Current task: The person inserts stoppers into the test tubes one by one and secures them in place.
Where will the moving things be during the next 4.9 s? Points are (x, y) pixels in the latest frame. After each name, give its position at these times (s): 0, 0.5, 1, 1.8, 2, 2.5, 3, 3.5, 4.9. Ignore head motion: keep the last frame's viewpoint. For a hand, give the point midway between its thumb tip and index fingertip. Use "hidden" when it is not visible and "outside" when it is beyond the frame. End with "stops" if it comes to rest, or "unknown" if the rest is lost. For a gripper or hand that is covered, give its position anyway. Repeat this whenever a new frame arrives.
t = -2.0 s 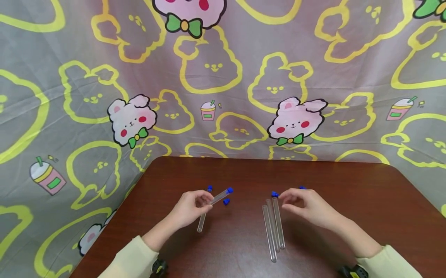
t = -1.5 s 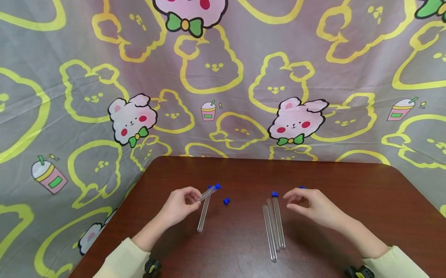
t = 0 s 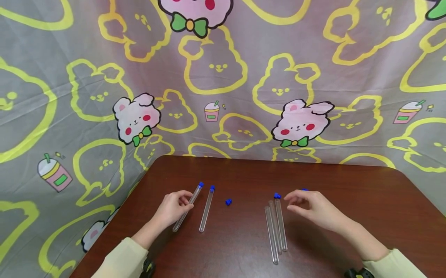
left hand: (192, 202) (194, 201) (194, 202) (194, 202) (194, 202) (191, 202) (188, 203) (183, 205) (170, 213)
right hand: (287, 206) (283, 208) (272, 212) (266, 209) (265, 209) (253, 202) (245, 197) (240, 195) (226, 205)

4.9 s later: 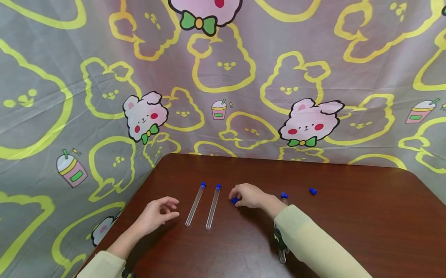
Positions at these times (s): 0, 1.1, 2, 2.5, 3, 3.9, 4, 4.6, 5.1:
blue stopper: (235, 201) (244, 198) (269, 196) (285, 195) (297, 196) (312, 201) (313, 202) (319, 210) (319, 210)
left hand: (178, 209) (206, 211) (228, 212) (235, 212) (246, 211) (267, 219) (270, 220) (277, 227) (276, 226)
right hand: (232, 203) (243, 201) (268, 198) (284, 197) (296, 199) (311, 205) (312, 206) (318, 213) (318, 213)

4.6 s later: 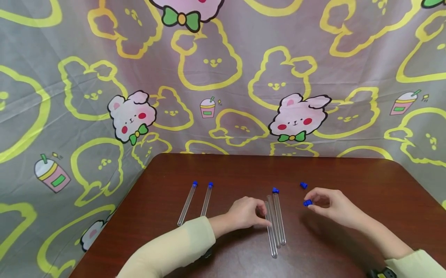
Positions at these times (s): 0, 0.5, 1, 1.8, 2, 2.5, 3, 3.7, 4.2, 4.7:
blue stopper: (307, 203) (308, 203) (307, 204) (303, 200) (297, 196) (286, 189) (283, 187) (277, 186) (269, 190) (269, 192)
clear test tube: (270, 229) (269, 227) (253, 218) (242, 206) (240, 203) (236, 200) (236, 198) (238, 199) (240, 202) (242, 203)
left hand: (269, 222) (268, 220) (257, 213) (246, 204) (244, 202) (241, 199) (241, 197) (242, 200) (245, 203) (246, 203)
right hand: (307, 206) (307, 207) (307, 207) (302, 203) (296, 199) (287, 191) (282, 189) (276, 189) (269, 192) (269, 194)

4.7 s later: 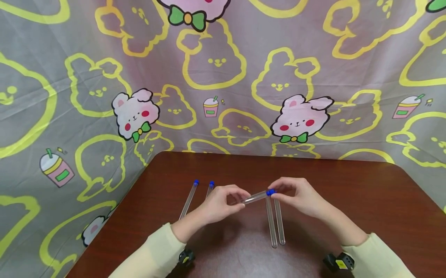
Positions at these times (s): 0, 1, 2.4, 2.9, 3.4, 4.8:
blue stopper: (270, 192) (270, 193) (269, 191) (261, 191) (252, 187) (236, 187)
clear test tube: (243, 202) (245, 202) (246, 203) (239, 208) (232, 208) (225, 211)
left hand: (247, 203) (248, 204) (250, 204) (245, 205) (240, 205) (230, 202)
right hand: (270, 194) (269, 196) (274, 189) (284, 191) (288, 192) (291, 201)

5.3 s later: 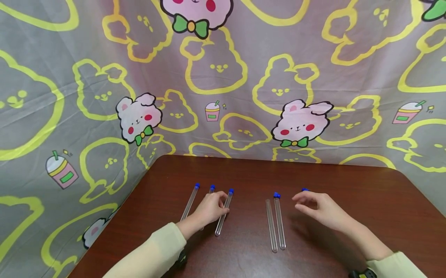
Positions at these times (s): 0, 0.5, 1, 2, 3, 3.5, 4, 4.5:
left hand: (228, 205) (228, 206) (227, 205) (231, 200) (235, 206) (238, 210) (244, 212) (251, 212)
right hand: (294, 205) (306, 202) (314, 199) (312, 191) (306, 189) (304, 192) (303, 195) (304, 196)

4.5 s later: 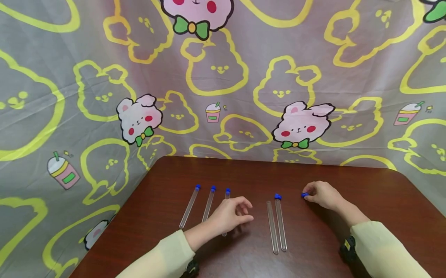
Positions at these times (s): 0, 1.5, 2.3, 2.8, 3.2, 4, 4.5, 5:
blue stopper: (305, 195) (306, 199) (306, 203) (307, 201) (309, 201) (305, 197) (301, 193) (294, 195)
clear test tube: (272, 227) (272, 227) (273, 226) (273, 225) (260, 219) (256, 211) (258, 206) (259, 209)
left hand: (252, 214) (266, 217) (272, 221) (272, 220) (264, 217) (259, 210) (262, 205) (262, 210)
right hand: (304, 198) (305, 202) (306, 205) (307, 204) (307, 204) (304, 199) (301, 196) (294, 198)

